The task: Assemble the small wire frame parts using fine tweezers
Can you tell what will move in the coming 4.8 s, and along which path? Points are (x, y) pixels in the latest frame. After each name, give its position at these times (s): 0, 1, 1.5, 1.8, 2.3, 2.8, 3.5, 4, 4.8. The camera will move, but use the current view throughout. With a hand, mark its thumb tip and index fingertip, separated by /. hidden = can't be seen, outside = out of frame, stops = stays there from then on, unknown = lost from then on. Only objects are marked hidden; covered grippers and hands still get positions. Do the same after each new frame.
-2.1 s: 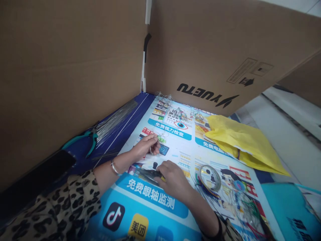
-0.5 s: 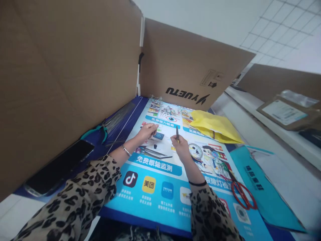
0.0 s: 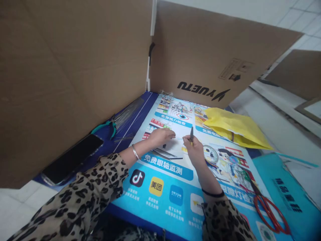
small pliers with yellow-black handles: (192, 137) (182, 139) (185, 137) (185, 138) (185, 139) (188, 140) (192, 139) (190, 140) (191, 137)
right hand: (185, 139)/(184, 139) (181, 143)/(179, 143) (183, 141)/(181, 141) (181, 142)/(179, 142) (179, 145)/(178, 144) (180, 145)/(181, 143) (183, 145)/(183, 142) (182, 146)/(181, 143) (183, 139)/(183, 140)

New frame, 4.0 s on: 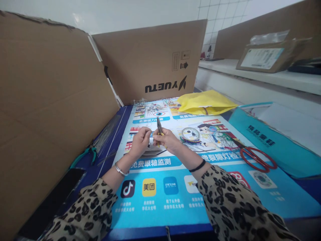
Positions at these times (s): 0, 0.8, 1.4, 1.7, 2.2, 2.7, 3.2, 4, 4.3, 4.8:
small pliers with yellow-black handles: (160, 129) (163, 127) (162, 127) (162, 127) (160, 128) (157, 135) (157, 136) (155, 137) stops
right hand: (154, 136)/(155, 135) (157, 131)/(160, 133) (157, 131)/(159, 132) (157, 131)/(158, 132) (156, 132)/(157, 133) (158, 137)/(158, 136) stops

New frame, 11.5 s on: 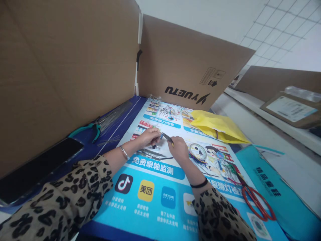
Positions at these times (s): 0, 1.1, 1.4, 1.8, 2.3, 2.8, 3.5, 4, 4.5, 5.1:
small pliers with yellow-black handles: (169, 139) (166, 140) (166, 140) (165, 142) (166, 139) (164, 136) (164, 134) (167, 139) (167, 139) (168, 127)
left hand: (162, 133)/(159, 137) (162, 132)/(158, 136) (162, 131)/(158, 135) (161, 130)/(158, 135) (160, 129)/(156, 134) (161, 128)/(157, 132) (160, 126)/(157, 130) (162, 130)/(159, 133) (158, 123)/(156, 127) (160, 127)/(157, 130)
right hand: (170, 141)/(170, 142) (169, 143)/(169, 140) (169, 143)/(168, 141) (169, 145)/(168, 143) (169, 142)/(169, 140) (168, 138)/(167, 136) (169, 134)/(168, 132) (165, 141)/(168, 144) (165, 140)/(166, 141) (163, 130)/(162, 132)

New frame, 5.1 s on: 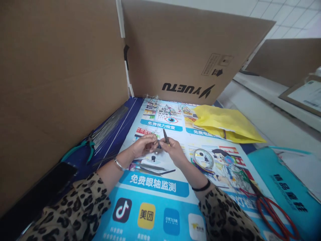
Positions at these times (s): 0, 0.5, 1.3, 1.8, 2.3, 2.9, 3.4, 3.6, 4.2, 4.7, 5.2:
small pliers with yellow-black handles: (167, 138) (169, 136) (169, 139) (165, 142) (164, 143) (164, 144) (163, 144) (163, 145) (165, 146) (168, 150) (168, 143)
small thin wire frame: (158, 141) (162, 142) (155, 135) (154, 138) (154, 138) (155, 139) (155, 139) (155, 140) (157, 139) (161, 143) (158, 137)
left hand: (157, 140)/(154, 143) (162, 143)/(159, 145) (154, 131)/(153, 136) (153, 131)/(152, 136) (154, 132)/(153, 136) (155, 133)/(153, 137) (155, 133)/(153, 137) (155, 133)/(153, 138) (156, 136)/(157, 142) (159, 143)/(161, 147) (157, 138)/(156, 144)
right hand: (160, 142)/(160, 143) (165, 141)/(165, 143) (169, 142)/(168, 142) (170, 142)/(169, 140) (170, 142)/(168, 140) (169, 143)/(168, 141) (169, 143)/(167, 140) (169, 143)/(167, 140) (171, 147)/(169, 149) (167, 153)/(169, 156) (167, 146)/(169, 146)

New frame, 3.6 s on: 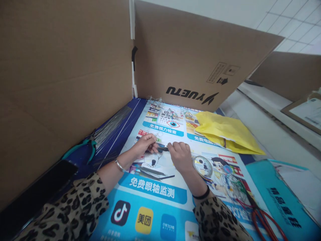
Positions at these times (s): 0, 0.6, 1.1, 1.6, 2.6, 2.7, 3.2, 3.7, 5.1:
small pliers with yellow-black handles: (164, 149) (166, 150) (168, 155) (169, 148) (171, 146) (172, 146) (170, 147) (168, 149) (175, 144)
small thin wire frame: (156, 144) (159, 144) (163, 148) (160, 142) (154, 140) (155, 140) (155, 144) (156, 145) (156, 139)
left hand: (158, 138)/(155, 142) (158, 141)/(158, 147) (161, 148)/(163, 152) (159, 143)/(158, 148) (156, 149)/(155, 149) (156, 149)/(155, 148) (149, 152)/(151, 153) (152, 149)/(152, 149) (158, 146)/(156, 147)
right hand: (171, 149)/(168, 145) (171, 152)/(170, 153) (168, 158)/(169, 161) (168, 150)/(169, 151) (172, 149)/(171, 148) (172, 149)/(171, 148) (172, 150)/(171, 149) (171, 152)/(169, 150) (176, 147)/(174, 144)

